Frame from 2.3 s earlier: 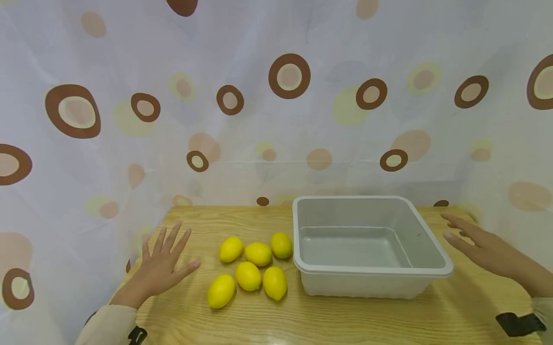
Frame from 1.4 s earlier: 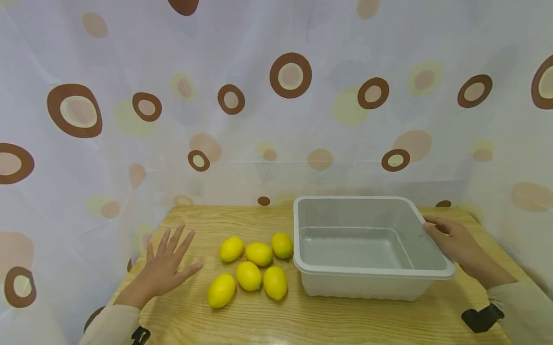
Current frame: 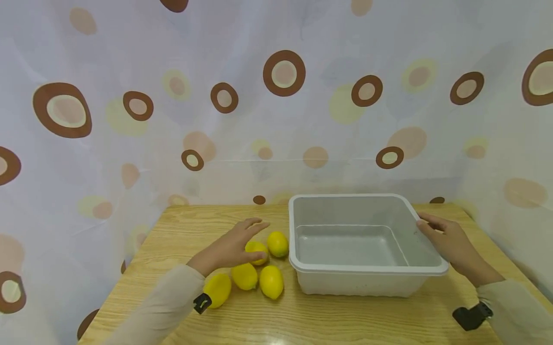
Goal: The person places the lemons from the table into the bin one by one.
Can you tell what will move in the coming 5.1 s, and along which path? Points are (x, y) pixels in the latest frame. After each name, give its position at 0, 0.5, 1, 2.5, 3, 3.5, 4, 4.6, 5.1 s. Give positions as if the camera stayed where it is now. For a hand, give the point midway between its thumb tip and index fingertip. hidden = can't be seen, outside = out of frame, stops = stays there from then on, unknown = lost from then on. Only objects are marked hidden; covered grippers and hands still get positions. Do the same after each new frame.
yellow lemon: (271, 282) (271, 282) (276, 284) (266, 265) (304, 213) (342, 191) (364, 192) (364, 210) (354, 220)
left hand: (274, 237) (290, 273) (290, 283) (277, 262) (313, 214) (350, 193) (369, 193) (369, 210) (358, 220)

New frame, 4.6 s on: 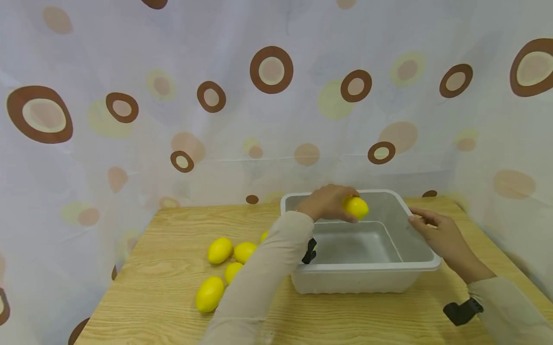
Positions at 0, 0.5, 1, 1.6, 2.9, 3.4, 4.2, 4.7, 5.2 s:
yellow lemon: (355, 207) (346, 218) (338, 225) (333, 230) (326, 239) stops
left hand: (361, 207) (350, 218) (339, 227) (335, 230) (332, 225) (347, 216) (300, 209) (267, 243) (242, 273)

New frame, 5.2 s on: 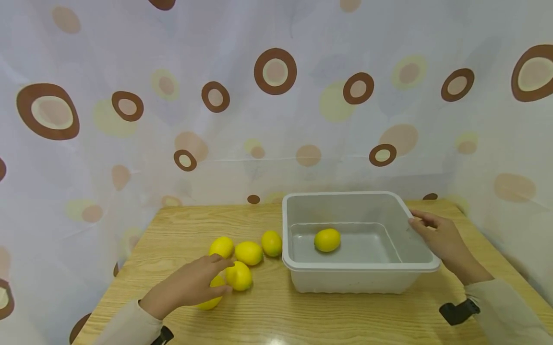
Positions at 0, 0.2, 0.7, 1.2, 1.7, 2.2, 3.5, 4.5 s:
yellow lemon: (211, 292) (211, 292) (211, 293) (215, 293) (215, 293) (214, 293) (220, 253) (290, 210)
left hand: (242, 271) (235, 281) (226, 289) (230, 289) (231, 290) (229, 289) (235, 251) (303, 213)

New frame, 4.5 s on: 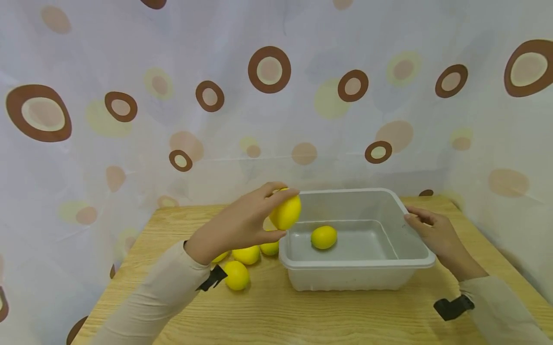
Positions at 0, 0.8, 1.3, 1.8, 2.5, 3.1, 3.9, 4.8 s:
yellow lemon: (284, 209) (346, 198) (360, 197) (360, 205) (351, 220) (346, 226) (343, 230) (342, 238)
left hand: (298, 212) (357, 200) (370, 198) (368, 206) (359, 219) (354, 225) (350, 227) (345, 228)

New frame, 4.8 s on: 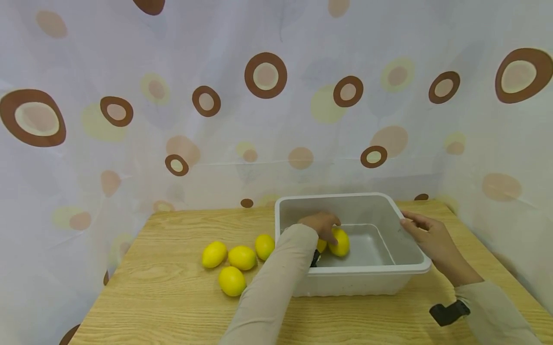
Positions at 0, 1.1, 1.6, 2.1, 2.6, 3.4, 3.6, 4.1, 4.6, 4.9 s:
left hand: (342, 232) (363, 211) (355, 198) (326, 201) (288, 212) (254, 260) (251, 269) (248, 277) (246, 280) (245, 281)

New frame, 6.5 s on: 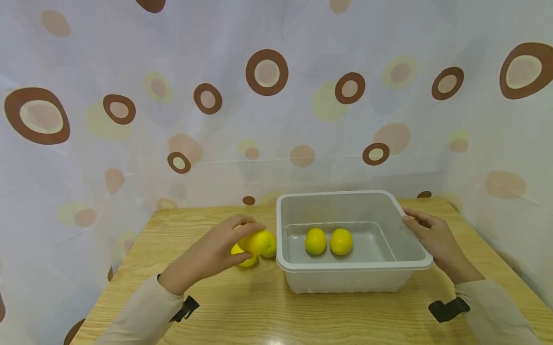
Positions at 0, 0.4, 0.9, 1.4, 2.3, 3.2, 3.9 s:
yellow lemon: (254, 241) (264, 228) (280, 212) (306, 193) (353, 187) (358, 201) (356, 218)
left hand: (265, 240) (274, 229) (291, 212) (315, 194) (360, 188) (364, 202) (362, 218)

